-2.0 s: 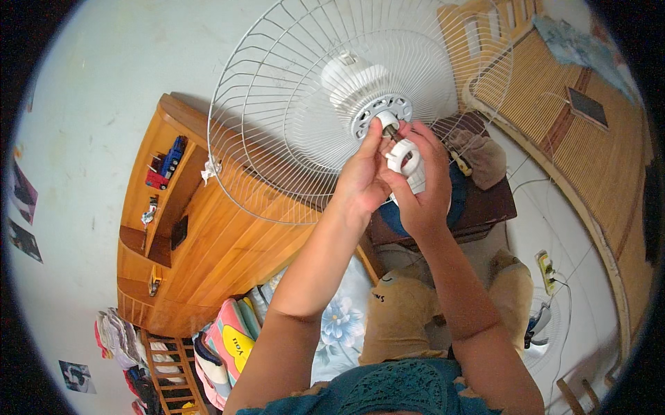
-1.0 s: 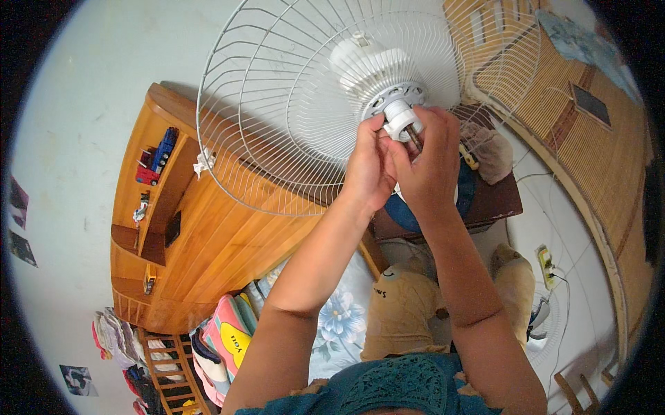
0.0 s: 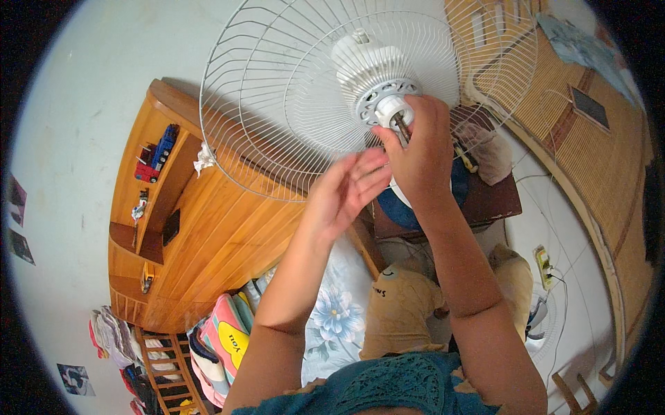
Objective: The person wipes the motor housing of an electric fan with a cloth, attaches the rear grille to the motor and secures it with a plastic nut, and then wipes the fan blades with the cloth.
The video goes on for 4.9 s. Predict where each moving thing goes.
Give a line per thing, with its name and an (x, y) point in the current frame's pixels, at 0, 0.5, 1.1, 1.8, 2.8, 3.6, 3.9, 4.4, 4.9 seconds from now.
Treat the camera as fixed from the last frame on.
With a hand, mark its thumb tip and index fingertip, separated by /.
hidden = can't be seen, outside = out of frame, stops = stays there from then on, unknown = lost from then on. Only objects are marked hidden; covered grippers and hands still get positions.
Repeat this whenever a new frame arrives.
left hand: (347, 152)/(377, 156) (357, 152)/(391, 149) (365, 129)/(409, 119) (369, 121)/(409, 123) (367, 115)/(396, 119) (360, 111)/(392, 125) (361, 120)/(394, 124) (358, 126)/(389, 122) (358, 126)/(397, 123)
right hand: (380, 129)/(409, 99) (376, 130)/(405, 100) (372, 121)/(404, 101) (389, 105)/(415, 105) (412, 97)/(412, 117) (398, 91)/(420, 106) (400, 89)/(422, 100) (404, 87)/(421, 90) (411, 88)/(429, 86)

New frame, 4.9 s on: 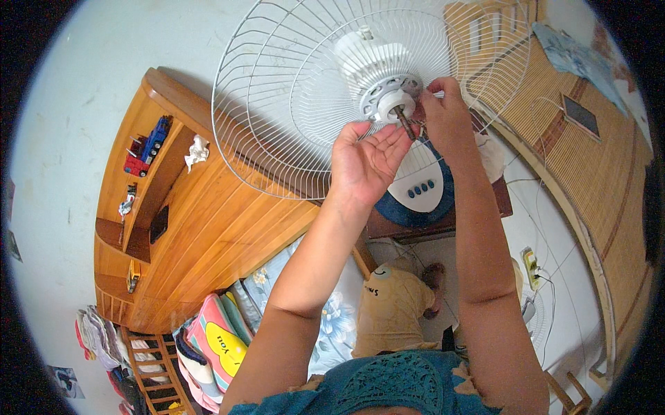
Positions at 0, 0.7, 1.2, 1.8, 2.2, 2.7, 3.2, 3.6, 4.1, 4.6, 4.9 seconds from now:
left hand: (361, 125)/(399, 124) (363, 123)/(396, 126) (364, 123)/(393, 127) (362, 126)/(397, 127) (363, 124)/(392, 128) (364, 121)/(392, 125) (361, 124)/(392, 126) (360, 124)/(385, 128) (362, 124)/(390, 128) (363, 123)/(388, 125) (363, 125)/(389, 122)
right hand: (415, 91)/(431, 90) (414, 91)/(427, 96) (412, 97)/(427, 97) (416, 97)/(429, 97) (398, 96)/(427, 97) (415, 100)/(427, 104) (386, 103)/(425, 104) (413, 100)/(422, 108) (401, 99)/(422, 105) (413, 104)/(428, 107) (380, 118)/(412, 100)

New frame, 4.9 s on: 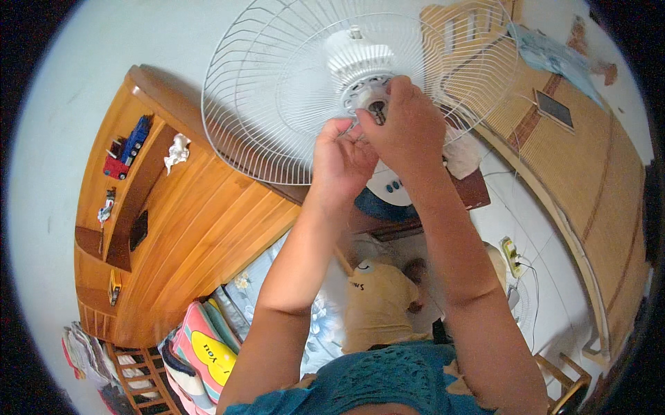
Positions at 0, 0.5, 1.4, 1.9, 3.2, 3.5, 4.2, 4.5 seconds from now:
white plastic nut: (373, 102) (371, 93) (360, 80) (358, 80) (375, 100) (375, 103) (380, 100) (387, 99)
white wire rear fan grille: (359, 81) (359, 78) (354, 78) (355, 91) (364, 84) (362, 85) (372, 89) (372, 89)
left hand: (347, 119)/(372, 116) (339, 120)/(368, 121) (313, 113)/(337, 116) (311, 109)/(331, 112) (345, 115)/(364, 115) (350, 121)/(362, 119) (331, 212)/(333, 205) (265, 181)/(235, 168)
right hand: (364, 111)/(395, 94) (360, 104)/(390, 101) (341, 104)/(366, 86) (341, 98)/(377, 81) (389, 86)/(374, 100) (369, 104)/(401, 102) (371, 99)/(407, 96) (382, 89)/(411, 96)

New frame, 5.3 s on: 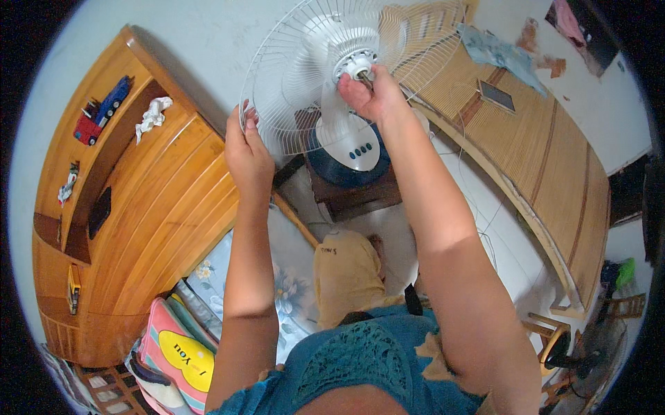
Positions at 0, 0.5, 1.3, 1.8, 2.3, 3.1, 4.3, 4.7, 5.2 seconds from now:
white plastic nut: (359, 71) (359, 66) (361, 63) (353, 69) (355, 68) (351, 70) (348, 70) (342, 70) (353, 72)
white wire rear fan grille: (350, 64) (349, 60) (353, 60) (352, 65) (347, 61) (357, 55) (342, 78) stops
left hand: (248, 120)/(244, 104) (248, 122)/(244, 108) (255, 122)/(250, 108) (252, 123)/(250, 109) (252, 126)/(245, 112) (347, 93)/(335, 87) (344, 80)/(347, 88) (356, 80)/(369, 88) (359, 83)/(368, 91)
right hand: (371, 66)/(348, 73) (357, 63)/(378, 64) (355, 60)/(379, 65) (364, 56)/(363, 71) (379, 61)/(362, 76) (443, 104)/(438, 95) (356, 78)/(359, 73) (359, 63)/(351, 88) (364, 55)/(354, 81)

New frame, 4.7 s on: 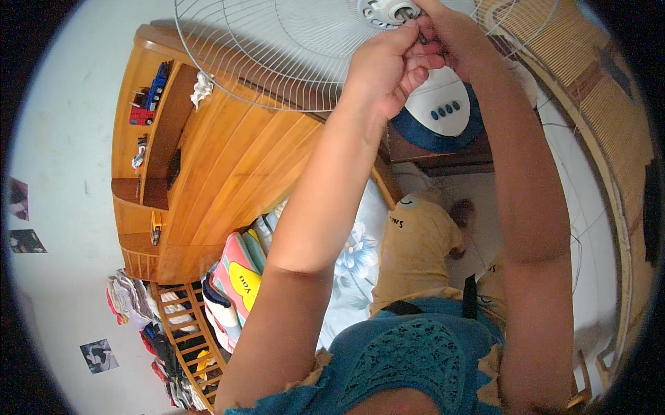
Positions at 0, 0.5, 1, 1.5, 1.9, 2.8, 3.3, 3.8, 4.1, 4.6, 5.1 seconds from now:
left hand: (409, 23)/(432, 32) (414, 26)/(432, 37) (421, 29)/(432, 38) (420, 28)/(431, 42) (401, 106)/(417, 108) (386, 137)/(399, 135) (398, 116)/(408, 114) (462, 135)/(465, 105) (463, 139)/(465, 107) (451, 151)/(461, 120) (405, 79)/(411, 74)
right hand: outside/(415, 31) outside/(404, 24) outside/(400, 10) outside (385, 6)/outside (431, 41)/(439, 8) (466, 67)/(483, 46) (486, 209)/(487, 205) (481, 212)/(483, 208) (492, 206)/(492, 204) (492, 202)/(491, 201)

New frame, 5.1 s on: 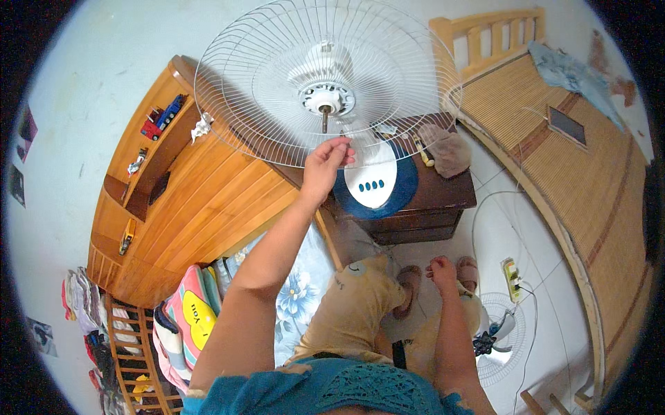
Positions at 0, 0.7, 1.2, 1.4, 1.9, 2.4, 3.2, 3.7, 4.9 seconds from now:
white plastic nut: (325, 103) (325, 103) (325, 103) (325, 103) (323, 99) (334, 102) (339, 99) (348, 100) (332, 100)
white wire rear fan grille: (327, 85) (327, 85) (327, 85) (327, 85) (330, 84) (343, 88) (347, 87) (353, 86) (335, 90)
white and blue electric fan body: (324, 71) (324, 71) (324, 71) (324, 71) (321, 70) (327, 69) (329, 68) (338, 68) (328, 68)
left hand: (344, 145)/(351, 143) (342, 117)/(345, 137) (315, 109)/(342, 117) (321, 121)/(342, 128) (329, 176)/(339, 181) (349, 128)/(359, 122) (349, 125)/(363, 126) (342, 116)/(357, 122) (342, 115)/(343, 121)
right hand: (434, 262)/(433, 262) (443, 263)/(441, 264) (443, 264)/(441, 265) (440, 253)/(440, 255) (320, 111)/(364, 108) (321, 102)/(368, 105) (332, 101)/(371, 101) (361, 90)/(352, 109) (351, 84)/(343, 100)

